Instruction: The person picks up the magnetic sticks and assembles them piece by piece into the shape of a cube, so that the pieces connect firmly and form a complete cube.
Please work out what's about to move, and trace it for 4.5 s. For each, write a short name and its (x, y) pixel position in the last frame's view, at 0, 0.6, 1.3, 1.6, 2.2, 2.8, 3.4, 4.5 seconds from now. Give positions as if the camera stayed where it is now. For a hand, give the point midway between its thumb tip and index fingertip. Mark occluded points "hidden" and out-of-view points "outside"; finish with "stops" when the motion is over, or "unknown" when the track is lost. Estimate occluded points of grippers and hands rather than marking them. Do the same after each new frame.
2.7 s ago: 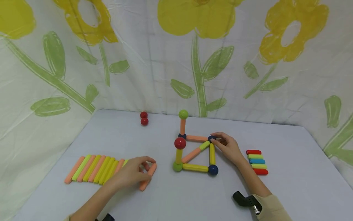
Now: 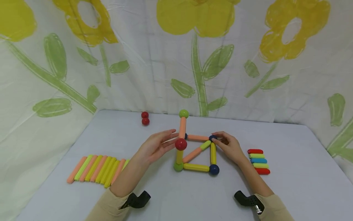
magnetic stick and ball cube frame: (196, 149) (197, 148) (197, 144) (195, 139) (192, 140) stops
red magnetic ball: (181, 144) (183, 142) (181, 131) (177, 118) stops
long peach magnetic stick: (183, 128) (184, 127) (188, 119) (192, 113) (194, 114) stops
long lime magnetic stick: (126, 165) (126, 165) (126, 165) (126, 165) (126, 165) (126, 165) (121, 172) (133, 176)
left hand: (171, 131) (174, 151) (170, 144) (166, 138) (164, 134) (132, 142) (124, 160) (140, 172)
right hand: (211, 138) (213, 137) (216, 138) (214, 145) (213, 151) (248, 147) (254, 152) (252, 147)

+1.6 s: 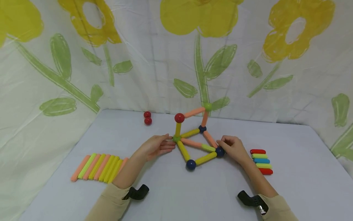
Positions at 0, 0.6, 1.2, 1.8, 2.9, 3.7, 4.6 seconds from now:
long lime magnetic stick: (128, 166) (128, 166) (128, 166) (127, 172) (139, 176) (172, 146) (188, 145)
short red magnetic stick: (258, 151) (258, 151) (258, 151) (257, 151) (257, 145) (232, 131) (211, 139)
left hand: (168, 138) (166, 134) (135, 141) (127, 159) (143, 171) (175, 140) (192, 143)
right hand: (217, 145) (215, 151) (251, 147) (257, 152) (254, 147) (230, 133) (209, 140)

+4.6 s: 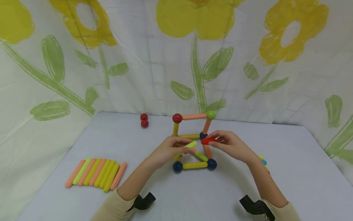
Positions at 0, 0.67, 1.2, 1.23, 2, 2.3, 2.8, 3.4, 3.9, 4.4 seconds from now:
long lime magnetic stick: (186, 149) (188, 151) (188, 150) (188, 150) (189, 149) (191, 138) (187, 136) (187, 134) (187, 133) (187, 131)
short red magnetic stick: (209, 141) (208, 146) (206, 144) (205, 144) (206, 139) (210, 132) (204, 135) (202, 130) (202, 129) (202, 124)
left hand: (189, 146) (192, 149) (191, 148) (191, 148) (192, 147) (182, 143) (170, 136) (175, 135) stops
right hand: (206, 142) (203, 147) (203, 146) (203, 147) (205, 138) (209, 133) (204, 135) (202, 130) (206, 128) (206, 118)

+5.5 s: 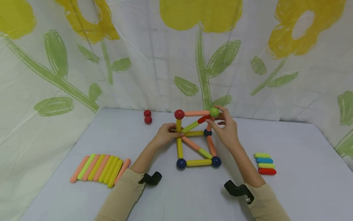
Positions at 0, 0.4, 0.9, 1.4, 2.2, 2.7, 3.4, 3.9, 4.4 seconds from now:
long peach magnetic stick: (123, 170) (123, 170) (123, 170) (123, 170) (121, 172) (130, 181) (148, 166) (172, 149) (175, 148)
left hand: (181, 132) (176, 131) (174, 135) (170, 135) (123, 164) (136, 173) (149, 156) (170, 145) (175, 144)
right hand: (209, 114) (213, 117) (212, 137) (212, 142) (210, 135) stops

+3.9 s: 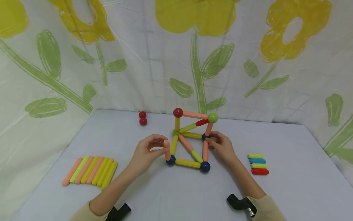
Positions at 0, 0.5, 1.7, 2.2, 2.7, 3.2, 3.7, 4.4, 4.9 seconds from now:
red magnetic ball: (143, 122) (143, 122) (144, 120) (149, 124) (153, 123) (161, 131) (169, 138) stops
left hand: (165, 146) (170, 145) (143, 119) (147, 124) (150, 123) (158, 132) (166, 139) (159, 132) (133, 136)

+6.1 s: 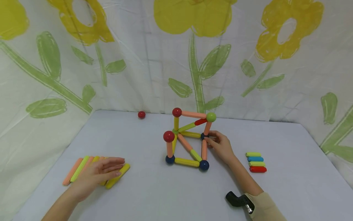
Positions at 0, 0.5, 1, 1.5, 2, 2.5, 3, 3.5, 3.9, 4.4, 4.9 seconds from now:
long yellow magnetic stick: (117, 176) (126, 177) (130, 174) (146, 147) (160, 129) (169, 125) (171, 125) stops
left hand: (120, 166) (130, 175) (135, 168) (144, 139) (154, 123) (163, 121) (166, 120) (167, 121) (154, 127) (125, 143) (110, 161)
right hand: (204, 136) (204, 136) (204, 136) (204, 136) (204, 136) (204, 136) (204, 136) (204, 136) (208, 136) (235, 142) (252, 152)

